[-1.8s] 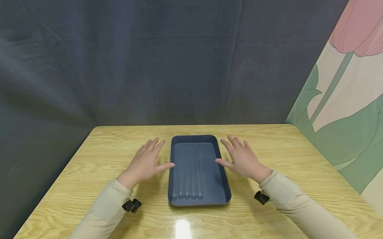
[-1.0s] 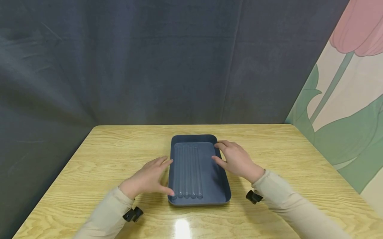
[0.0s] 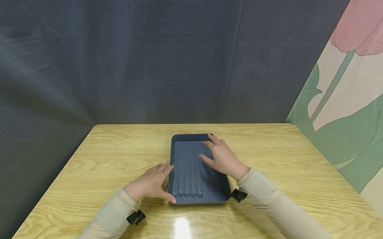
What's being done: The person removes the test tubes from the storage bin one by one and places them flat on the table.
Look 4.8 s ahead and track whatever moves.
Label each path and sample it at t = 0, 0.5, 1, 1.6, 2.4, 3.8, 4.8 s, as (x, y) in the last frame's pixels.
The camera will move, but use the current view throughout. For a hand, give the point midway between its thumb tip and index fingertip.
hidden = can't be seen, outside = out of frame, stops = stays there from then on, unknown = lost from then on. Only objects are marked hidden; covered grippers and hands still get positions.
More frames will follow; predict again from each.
right hand: (206, 150) (203, 150) (202, 151) (201, 148) (200, 153) (201, 161) (203, 163)

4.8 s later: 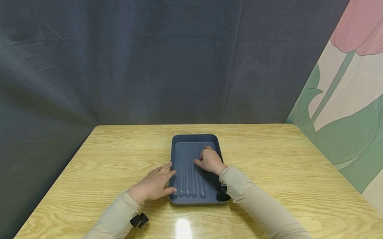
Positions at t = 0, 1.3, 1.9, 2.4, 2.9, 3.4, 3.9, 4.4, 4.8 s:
clear glass test tube: (199, 171) (204, 167) (204, 163) (204, 161) (204, 158) (204, 156) (203, 154) (206, 152) (208, 151)
right hand: (204, 164) (204, 158) (204, 153) (205, 150) (205, 148) (205, 146) (206, 144) (210, 142) (212, 142)

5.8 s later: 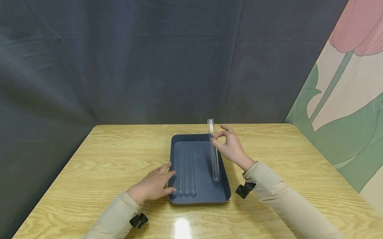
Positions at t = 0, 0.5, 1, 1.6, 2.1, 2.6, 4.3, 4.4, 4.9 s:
clear glass test tube: (214, 150) (219, 148) (224, 147) (229, 149) (232, 153) (234, 155) (235, 165) stops
right hand: (218, 140) (224, 138) (230, 137) (236, 138) (239, 142) (241, 144) (237, 155) stops

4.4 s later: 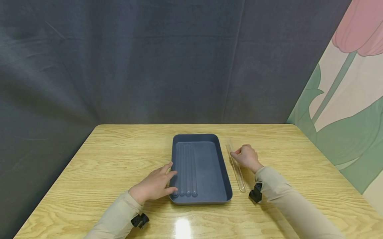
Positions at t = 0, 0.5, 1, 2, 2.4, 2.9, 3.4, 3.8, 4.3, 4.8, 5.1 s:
right hand: (238, 156) (238, 158) (240, 156) (226, 146) (218, 145) (209, 148) (203, 151) (201, 156) (199, 162) stops

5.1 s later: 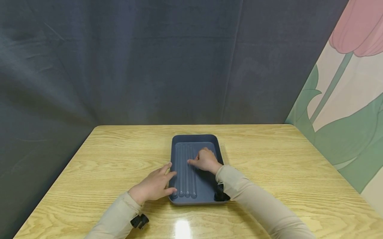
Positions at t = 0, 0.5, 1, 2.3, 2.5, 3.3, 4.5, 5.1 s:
clear glass test tube: (193, 171) (194, 171) (194, 168) (197, 162) (198, 161) (207, 159) (221, 156) (228, 155)
right hand: (197, 165) (198, 164) (199, 161) (202, 153) (203, 152) (212, 150) (226, 147) (233, 146)

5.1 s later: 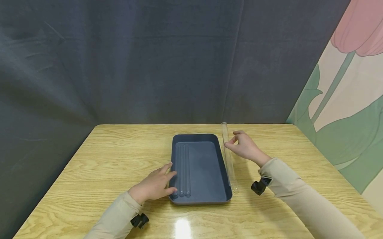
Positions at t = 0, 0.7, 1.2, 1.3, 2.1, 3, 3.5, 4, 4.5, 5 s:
clear glass test tube: (228, 155) (235, 157) (238, 160) (238, 160) (237, 164) (236, 168) stops
right hand: (233, 146) (240, 149) (242, 151) (242, 151) (241, 155) (239, 158) (239, 160) (240, 157) (235, 148) (226, 146)

